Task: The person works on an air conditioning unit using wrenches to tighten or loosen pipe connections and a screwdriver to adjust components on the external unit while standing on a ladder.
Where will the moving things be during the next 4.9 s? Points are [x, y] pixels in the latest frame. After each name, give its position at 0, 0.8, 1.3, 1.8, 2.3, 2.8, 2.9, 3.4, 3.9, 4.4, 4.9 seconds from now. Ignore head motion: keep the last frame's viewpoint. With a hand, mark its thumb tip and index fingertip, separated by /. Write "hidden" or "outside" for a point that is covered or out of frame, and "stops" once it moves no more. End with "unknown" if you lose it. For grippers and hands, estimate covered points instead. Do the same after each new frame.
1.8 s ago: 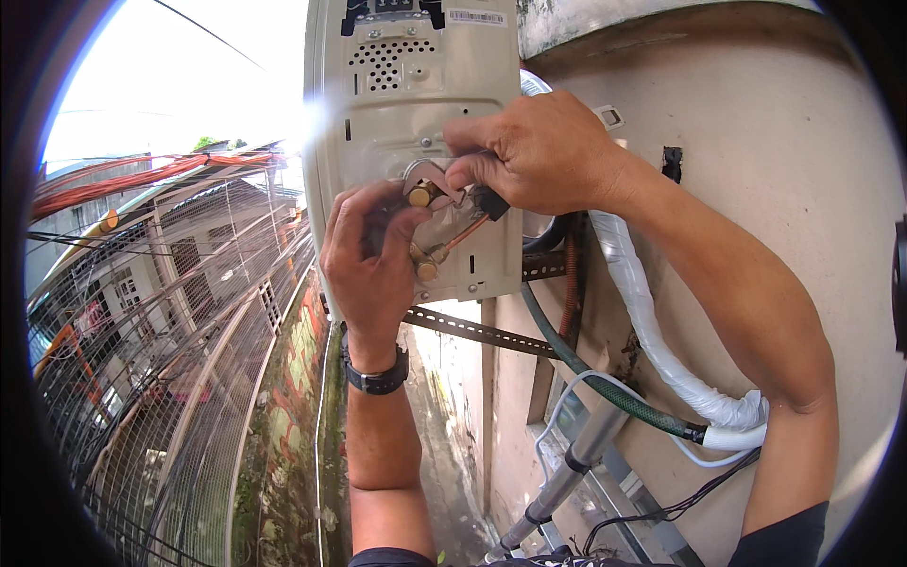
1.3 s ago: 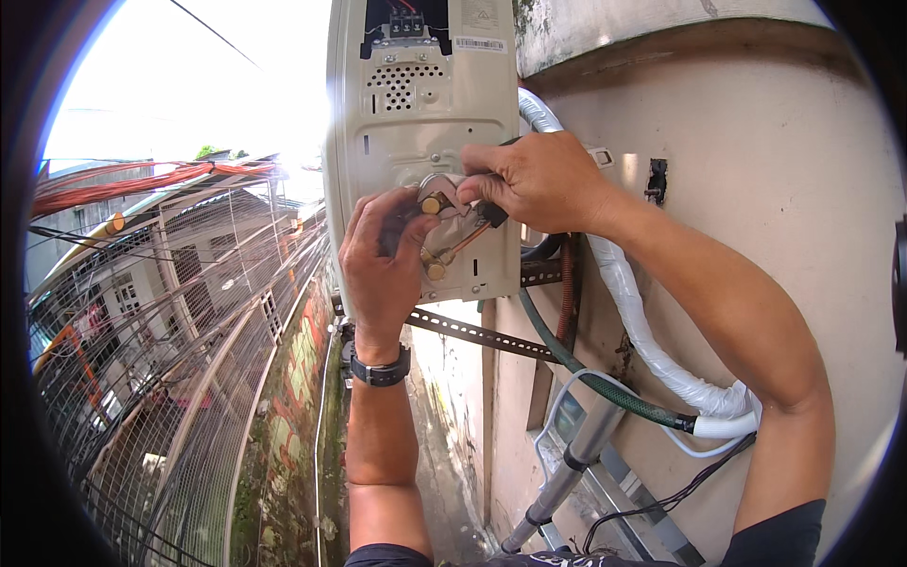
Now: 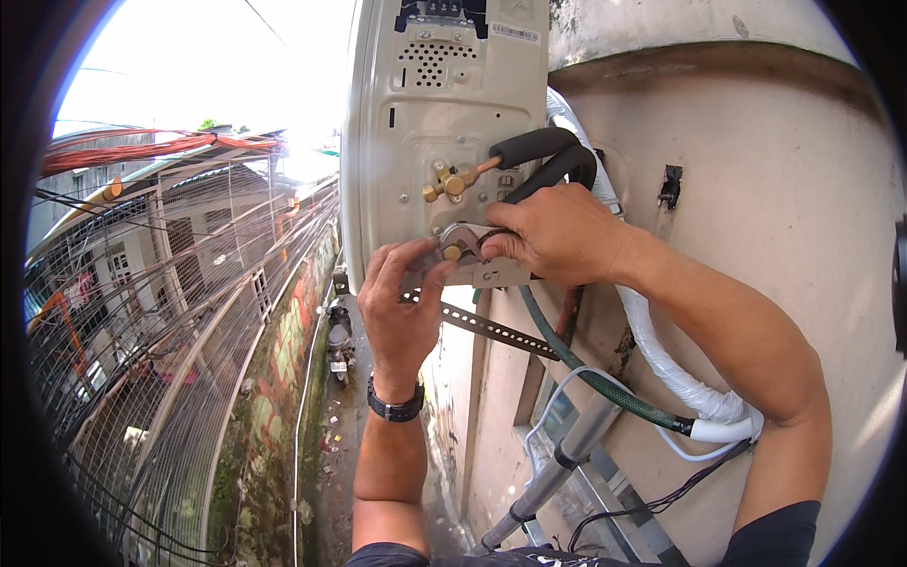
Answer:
silver adjustable wrench: [473, 240] [474, 243] [476, 249] [484, 247] [454, 148] [429, 178] [432, 185] [451, 181] [447, 196] [453, 189] [460, 166]
left hand: [451, 266]/[432, 246] [453, 263]/[437, 244] [447, 262]/[440, 242] [435, 199]/[420, 186] [422, 206]/[408, 176] [427, 210]/[415, 176] [427, 210]/[418, 178] [437, 207]/[424, 179] [428, 214]/[423, 178] [434, 213]/[420, 185] [447, 208]/[414, 192]
right hand: [486, 248]/[507, 238] [484, 254]/[489, 246] [489, 260]/[504, 272] [510, 258]/[522, 273] [491, 150]/[517, 153] [475, 197]/[501, 210] [458, 200]/[500, 215] [451, 216]/[510, 213] [454, 220]/[483, 223] [471, 209]/[495, 201] [479, 167]/[506, 167]

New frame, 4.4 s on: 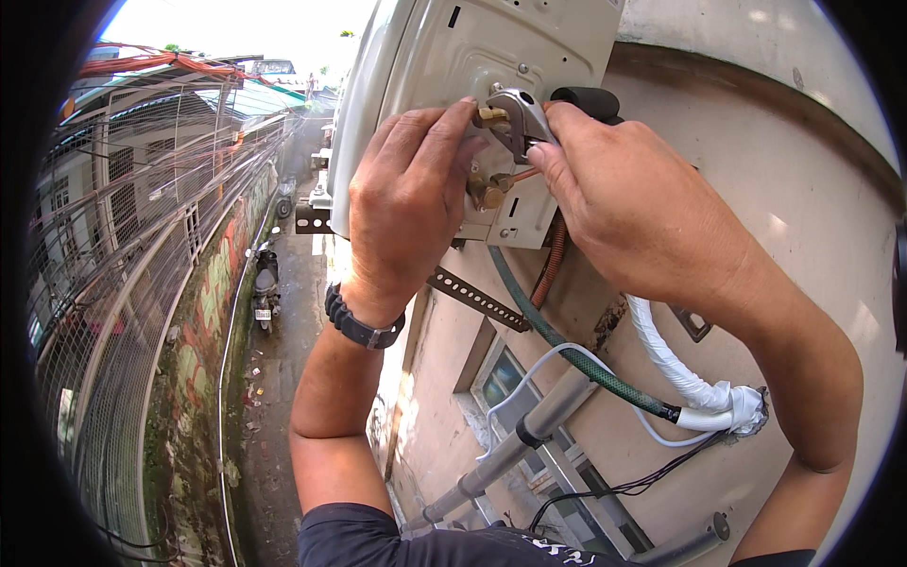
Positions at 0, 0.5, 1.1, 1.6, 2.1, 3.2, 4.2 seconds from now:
silver adjustable wrench: [524, 120] [515, 99] [516, 98] [579, 70] [597, 72] [611, 92] [668, 56]
left hand: [472, 144]/[469, 106] [493, 143]/[461, 112] [512, 139]/[484, 123] [487, 139]/[481, 82] [470, 136]/[473, 79] [469, 134]/[485, 71] [457, 138]/[461, 112]
right hand: [551, 149]/[566, 150] [543, 106]/[567, 116] [546, 129]/[565, 126] [692, 78]/[742, 75] [642, 89]/[742, 71] [671, 127]/[713, 89] [523, 143]/[514, 114]

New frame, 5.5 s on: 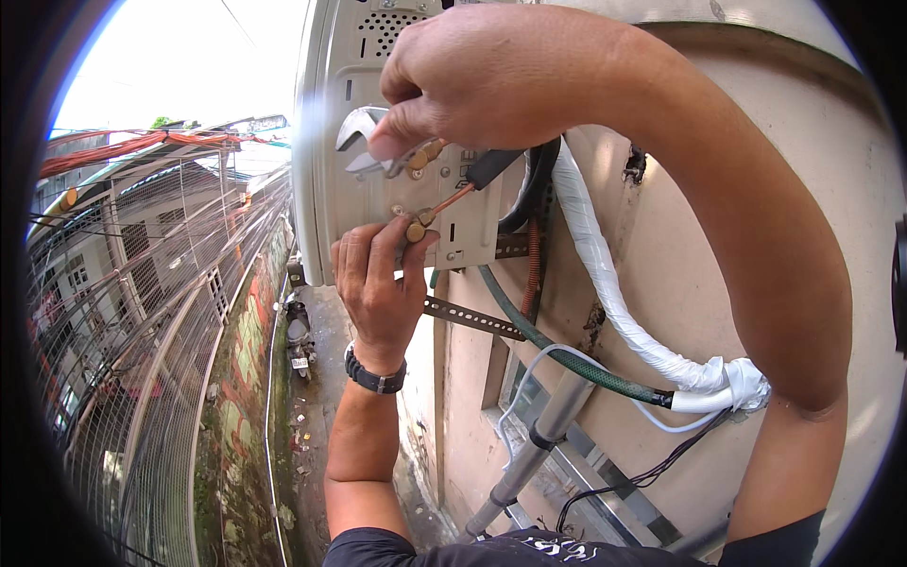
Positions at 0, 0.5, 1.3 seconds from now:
silver adjustable wrench: [368, 136] [459, 217] [458, 226]
right hand: [431, 159]/[443, 136] [486, 219]/[488, 210] [477, 233]/[465, 214]

